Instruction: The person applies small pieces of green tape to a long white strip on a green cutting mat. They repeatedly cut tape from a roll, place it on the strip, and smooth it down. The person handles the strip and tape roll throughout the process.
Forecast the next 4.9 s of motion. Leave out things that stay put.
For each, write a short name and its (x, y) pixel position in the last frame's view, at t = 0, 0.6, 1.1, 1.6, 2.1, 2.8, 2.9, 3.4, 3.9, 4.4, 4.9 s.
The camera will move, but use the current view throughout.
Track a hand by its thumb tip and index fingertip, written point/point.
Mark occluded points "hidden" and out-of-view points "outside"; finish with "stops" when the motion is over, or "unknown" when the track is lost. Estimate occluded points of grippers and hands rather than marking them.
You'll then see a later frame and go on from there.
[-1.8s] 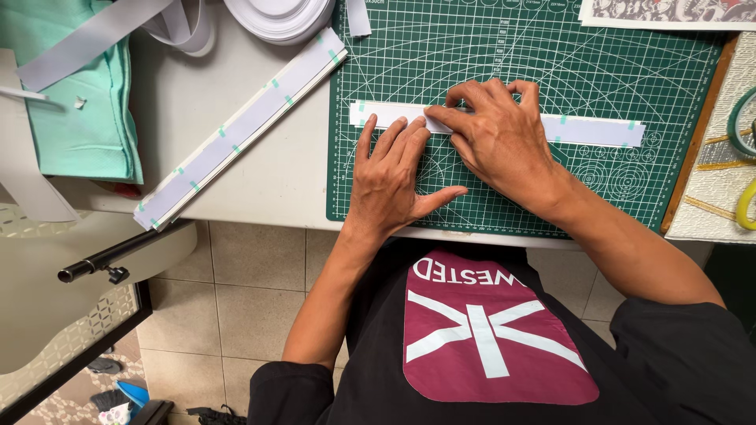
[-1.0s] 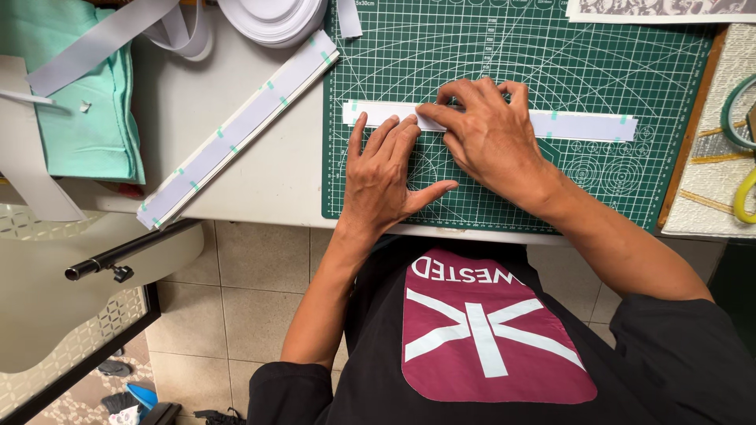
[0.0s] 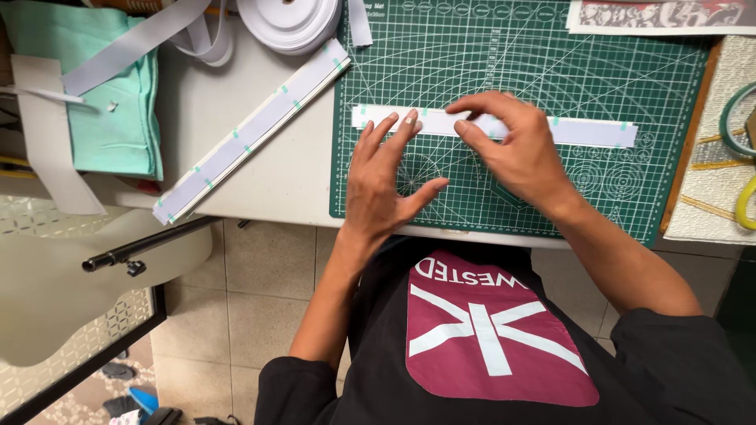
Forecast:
left hand: (449, 182)/(410, 114) (441, 164)/(427, 123) (429, 146)/(421, 138) (402, 159)/(413, 145) (402, 164)/(423, 145) (400, 165)/(422, 145) (400, 165)/(422, 144) (413, 137)/(413, 126) (410, 122)/(408, 116) stops
right hand: (457, 129)/(452, 112) (444, 134)/(466, 115) (443, 140)/(463, 124) (446, 111)/(446, 91) (428, 113)/(428, 96) (420, 120)/(425, 96) (420, 120)/(425, 96) (419, 120)/(424, 102) (420, 123)/(425, 102) stops

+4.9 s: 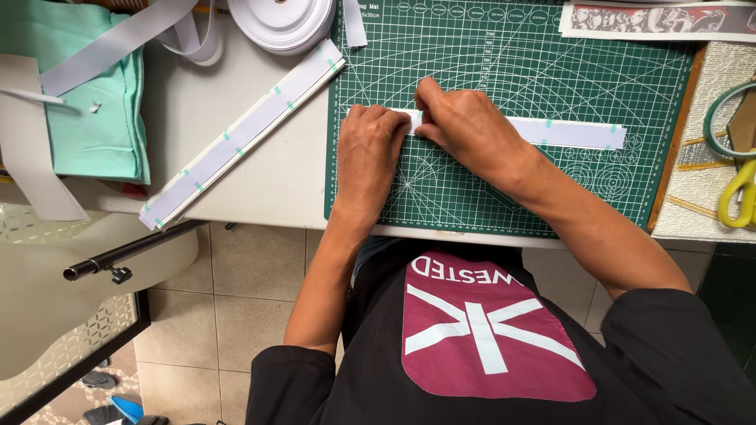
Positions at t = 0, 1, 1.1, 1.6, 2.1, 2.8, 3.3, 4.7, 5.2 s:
left hand: (406, 124)/(405, 119) (408, 123)/(408, 119) (410, 124)/(410, 121) (474, 141)/(472, 130) (545, 177)/(553, 151) (546, 182)/(546, 163) (544, 183)/(544, 162) (334, 134)/(325, 114) (333, 132)/(325, 112)
right hand: (414, 129)/(424, 106) (441, 147)/(428, 131) (444, 153)/(430, 133) (659, 156)/(672, 135) (629, 144)/(638, 125) (622, 140)/(640, 120) (618, 140)/(630, 123) (363, 124)/(350, 102) (366, 129)/(355, 116)

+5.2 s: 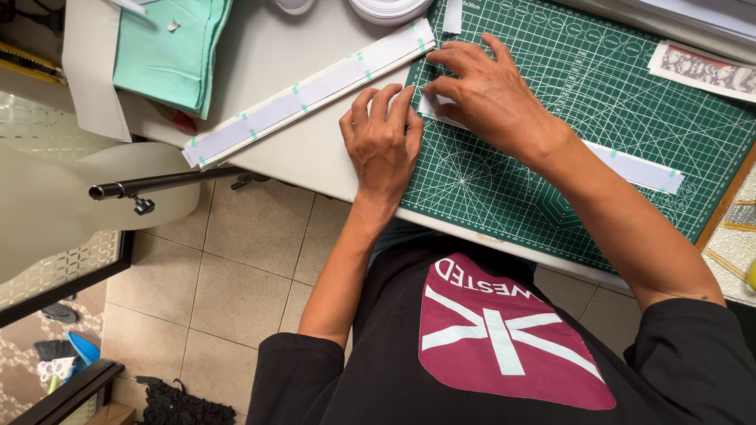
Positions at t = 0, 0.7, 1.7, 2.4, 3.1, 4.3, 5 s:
left hand: (409, 111)/(409, 89) (410, 110)/(407, 90) (424, 112)/(419, 104) (446, 116)/(439, 97) (437, 101)/(435, 96) (440, 104)/(438, 100) (439, 106)/(437, 102)
right hand: (439, 117)/(432, 101) (438, 114)/(419, 88) (446, 101)/(427, 70) (456, 124)/(461, 107) (459, 109)/(453, 99) (445, 103)/(447, 95) (496, 70)/(492, 48)

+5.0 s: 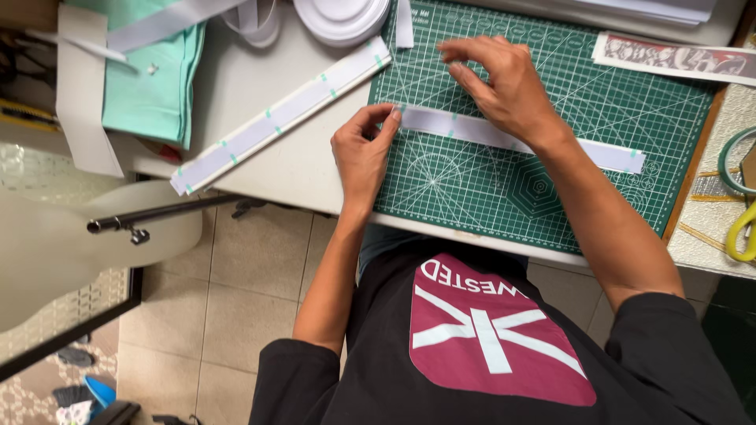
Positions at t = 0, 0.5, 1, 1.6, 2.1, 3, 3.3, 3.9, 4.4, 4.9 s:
long white strip with green tape tabs: (516, 138) (524, 137) (526, 138) (524, 136) (522, 136) (522, 138) (522, 137) (523, 138) (501, 132) (488, 132)
left hand: (397, 113)/(396, 110) (406, 112)/(408, 114) (411, 128)/(419, 110) (458, 119)/(460, 117) (460, 124)/(462, 117) (463, 127)/(462, 118) (461, 126)/(464, 120) (463, 124)/(466, 121) (429, 118)/(449, 111) (468, 133)/(434, 91)
right hand: (444, 74)/(439, 56) (473, 120)/(459, 69) (477, 131)/(465, 73) (493, 118)/(495, 106) (482, 121)/(479, 114) (474, 124)/(474, 116) (473, 127)/(474, 121) (503, 138)/(502, 124) (497, 139)/(487, 99) (492, 138)/(483, 87)

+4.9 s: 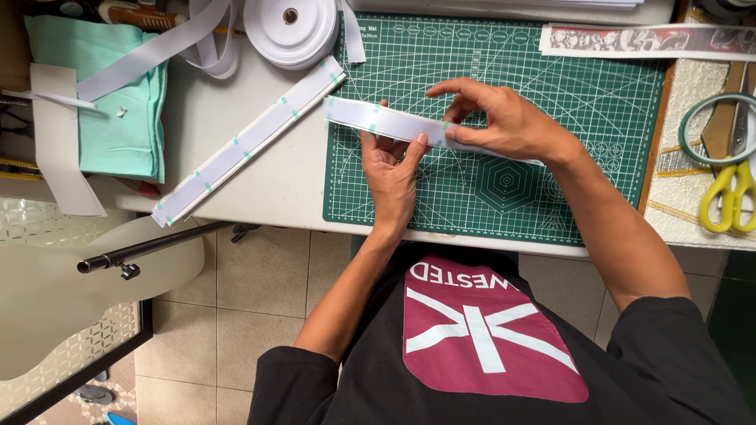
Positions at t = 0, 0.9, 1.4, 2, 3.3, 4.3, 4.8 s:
long white strip with green tape tabs: (442, 135) (429, 134) (427, 136) (430, 138) (389, 144) stops
left hand: (422, 138)/(386, 102) (415, 138)/(369, 111) (416, 141)/(374, 112) (417, 140)/(375, 111) (424, 142)/(434, 134) (440, 142)/(442, 132) (441, 144)/(442, 134)
right hand: (447, 140)/(431, 92) (436, 129)/(436, 125) (435, 132)/(435, 127) (430, 133)/(431, 128) (452, 145)/(443, 104) (456, 139)/(455, 132) (451, 140)/(454, 133)

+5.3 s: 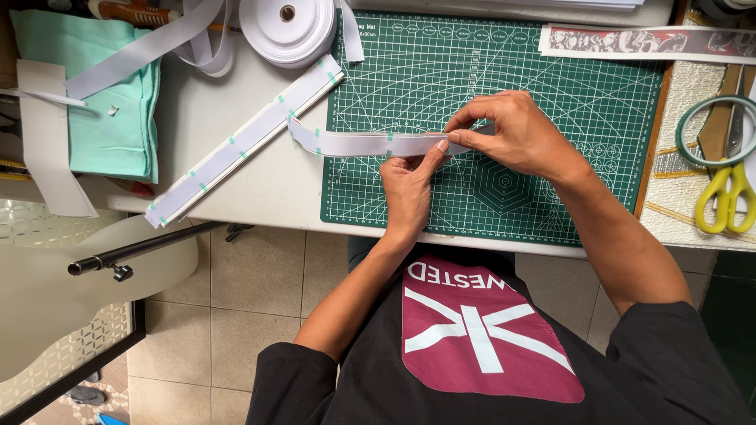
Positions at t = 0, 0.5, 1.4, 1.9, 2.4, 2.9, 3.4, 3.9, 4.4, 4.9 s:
long white strip with green tape tabs: (391, 144) (392, 143) (406, 136) (423, 140) (426, 140) (426, 137) (425, 137) (427, 134) (435, 125) (438, 127)
left hand: (440, 144)/(444, 137) (441, 146)/(445, 142) (413, 146)/(455, 138) (509, 152)/(522, 163) (523, 154)/(530, 156) (528, 159)/(533, 158) (529, 158)/(534, 156) (530, 159)/(534, 158) (540, 171)/(545, 153) (536, 147)/(542, 131)
right hand: (451, 136)/(453, 131) (459, 130)/(453, 115) (511, 140)/(516, 75) (547, 150)/(556, 92) (554, 151)/(556, 143) (551, 151)/(551, 138) (554, 153)/(551, 139) (551, 148)/(548, 143) (560, 140)/(557, 138) (560, 141)/(560, 137)

